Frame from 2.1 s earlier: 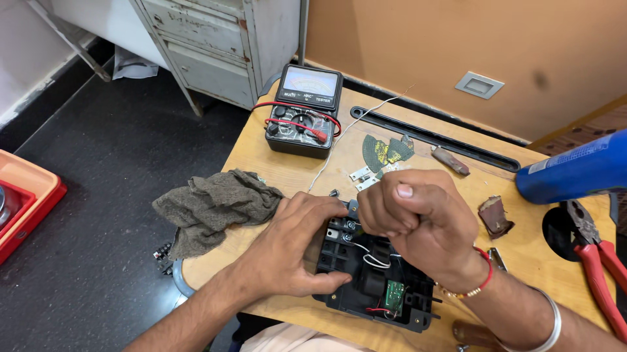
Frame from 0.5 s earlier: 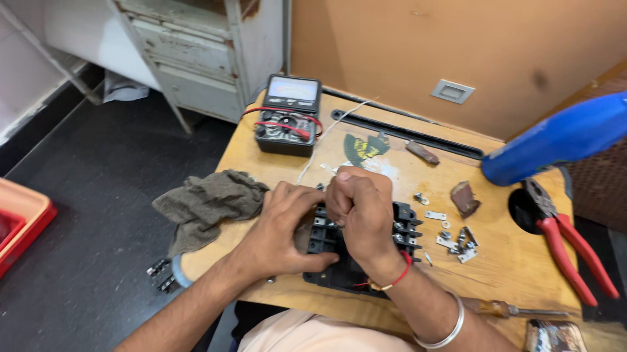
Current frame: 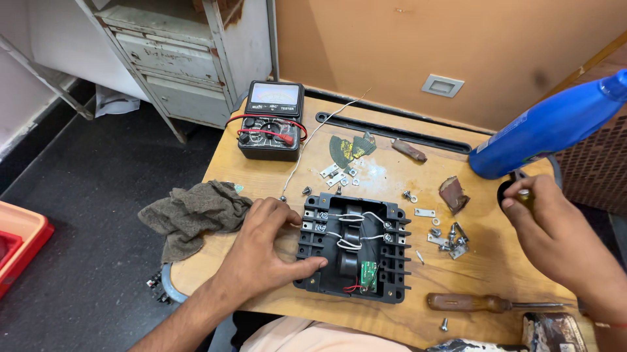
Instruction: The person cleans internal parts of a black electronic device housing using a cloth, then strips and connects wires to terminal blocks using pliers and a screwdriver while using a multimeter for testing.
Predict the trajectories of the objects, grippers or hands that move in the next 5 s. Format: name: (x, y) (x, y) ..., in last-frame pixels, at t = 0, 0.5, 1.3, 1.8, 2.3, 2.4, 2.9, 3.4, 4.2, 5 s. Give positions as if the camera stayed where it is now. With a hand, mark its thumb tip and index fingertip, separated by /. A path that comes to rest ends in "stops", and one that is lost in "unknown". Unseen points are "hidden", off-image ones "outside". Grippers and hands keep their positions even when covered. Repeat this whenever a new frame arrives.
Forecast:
yellow tester screwdriver: (524, 197) (502, 200) (494, 206) (492, 215) stops
long white wire: (313, 133) (313, 133) (313, 133) (315, 130) (321, 135) (322, 130) (391, 208) (444, 249) (431, 256) (423, 259)
dark grey cloth: (194, 215) (194, 215) (194, 215) (194, 215) (194, 215) (194, 215) (194, 215) (235, 204) (254, 164) (249, 192)
left hand: (318, 263)/(295, 222) (318, 261)/(299, 225) (285, 204)/(274, 191) (288, 186)/(277, 188) (295, 179)/(285, 177) (296, 174)/(287, 172) (345, 227)/(339, 209) (235, 217)/(222, 203) (308, 232)/(293, 192) (311, 247)/(315, 232)
right hand: (505, 201)/(515, 192) (488, 206)/(497, 188) (490, 213)/(500, 194) (456, 232)/(461, 216) (442, 242)/(440, 227) (441, 239)/(440, 223) (427, 204)/(406, 181) (469, 261)/(457, 242) (451, 273)/(446, 255) (441, 278)/(438, 258)

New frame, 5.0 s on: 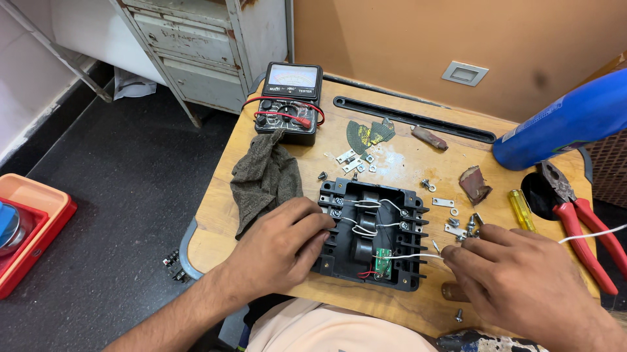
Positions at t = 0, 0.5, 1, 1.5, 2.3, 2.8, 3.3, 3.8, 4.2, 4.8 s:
long white wire: (439, 257) (439, 259) (422, 258) (397, 267) (412, 279) (424, 292) (421, 297) (421, 288) (397, 252) (394, 265)
left hand: (325, 241)/(330, 226) (337, 252)/(337, 241) (341, 255)/(341, 240) (338, 252)/(333, 244) (342, 245)/(333, 214) (343, 243)/(330, 215) (341, 242)/(330, 213) (341, 242)/(332, 210) stops
right hand: (459, 278)/(456, 258) (462, 286)/(457, 260) (440, 276)/(435, 258) (409, 284)/(407, 266) (444, 308)/(424, 273) (438, 306)/(443, 300) (433, 321)/(439, 297) (463, 318)/(443, 282) (438, 278)/(414, 250) (419, 301)/(413, 273)

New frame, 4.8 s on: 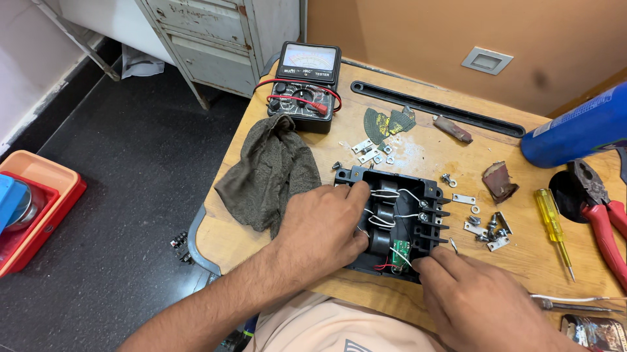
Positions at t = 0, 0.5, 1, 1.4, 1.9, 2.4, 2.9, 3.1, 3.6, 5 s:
long white wire: (408, 262) (399, 261) (398, 260) (398, 260) (395, 259) (391, 258) (401, 263) (397, 263) (398, 263) (407, 267)
left hand: (360, 236)/(352, 202) (354, 232)/(351, 203) (359, 238)/(355, 211) (359, 235)/(354, 199) (357, 234)/(356, 195) (354, 239)/(352, 198) (358, 235)/(367, 199) (355, 232)/(382, 184) (357, 223)/(377, 182) (354, 232)/(386, 178)
right hand: (432, 300)/(426, 271) (422, 298)/(415, 269) (428, 299)/(409, 261) (423, 296)/(408, 260) (420, 299)/(407, 262) (418, 296)/(401, 260) (401, 271)/(407, 235) (403, 271)/(417, 216) (403, 269)/(411, 222) (416, 274)/(442, 224)

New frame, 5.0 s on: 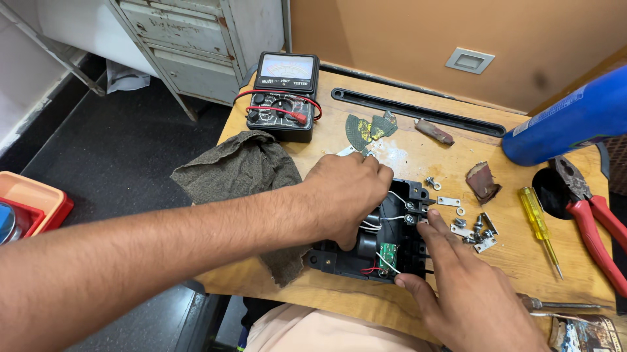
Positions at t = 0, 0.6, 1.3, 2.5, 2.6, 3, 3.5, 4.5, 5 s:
long white wire: (396, 270) (396, 269) (393, 271) (389, 270) (388, 270) (387, 271) (387, 270) (432, 278) (432, 278)
red-handled pliers: (583, 198) (583, 198) (583, 198) (583, 198) (583, 198) (583, 198) (583, 198) (579, 230) (576, 251)
left hand: (341, 237)/(370, 181) (339, 239)/(370, 186) (345, 236)/(364, 162) (340, 239)/(331, 227) (339, 242)/(329, 229) (336, 243)/(329, 233) (339, 249)/(335, 231) (339, 258)/(331, 219) (332, 254)/(328, 219)
right hand: (405, 277)/(429, 225) (400, 279)/(420, 239) (399, 280)/(422, 256) (392, 277)/(409, 275) stops

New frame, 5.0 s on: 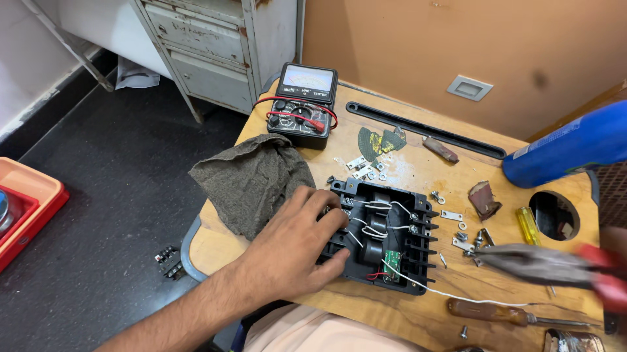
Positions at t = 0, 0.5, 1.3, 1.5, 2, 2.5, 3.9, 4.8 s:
red-handled pliers: (578, 268) (388, 226) (364, 226) (363, 223) (359, 224) (366, 223) (386, 211) (382, 214)
black plastic device housing: (378, 236) (363, 235) (362, 238) (369, 236) (365, 237) (370, 235) (370, 233) (374, 232)
left hand: (344, 258)/(342, 224) (335, 260)/(330, 226) (344, 279)/(336, 210) (346, 293)/(340, 215) (337, 285)/(335, 217) (339, 285)/(339, 215) (342, 288)/(343, 214) (345, 288)/(346, 213)
right hand: (548, 262)/(561, 225) (448, 240)/(443, 209) (406, 227)/(424, 190) (424, 218)/(465, 199) (401, 201)/(428, 189) (433, 214)/(443, 189) (447, 218)/(449, 165) (447, 209)/(448, 170)

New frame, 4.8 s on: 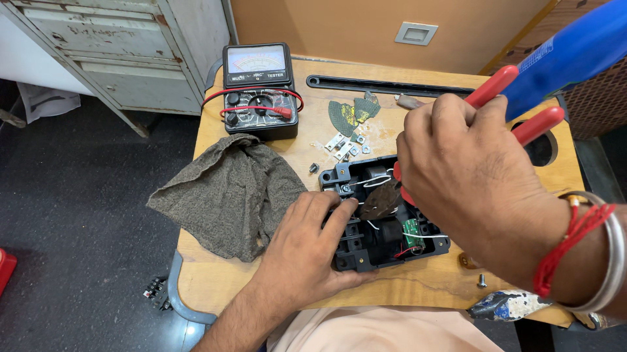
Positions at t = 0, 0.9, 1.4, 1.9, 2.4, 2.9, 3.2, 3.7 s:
red-handled pliers: (395, 193) (388, 197) (410, 216) (426, 223) (428, 225) (430, 225) (427, 226) (424, 222)
left hand: (370, 279)/(352, 200) (367, 280)/(348, 202) (371, 281)/(347, 210) (354, 241)/(355, 218) (350, 239)/(351, 222) (353, 240)/(355, 226) (344, 250)/(355, 232) (358, 240)/(359, 229)
right hand: (456, 170)/(449, 128) (444, 170)/(438, 126) (460, 195)/(479, 169) (481, 209)/(495, 200) (489, 219)/(489, 202) (490, 221)/(493, 205) (474, 215)/(497, 215) (478, 210)/(498, 208)

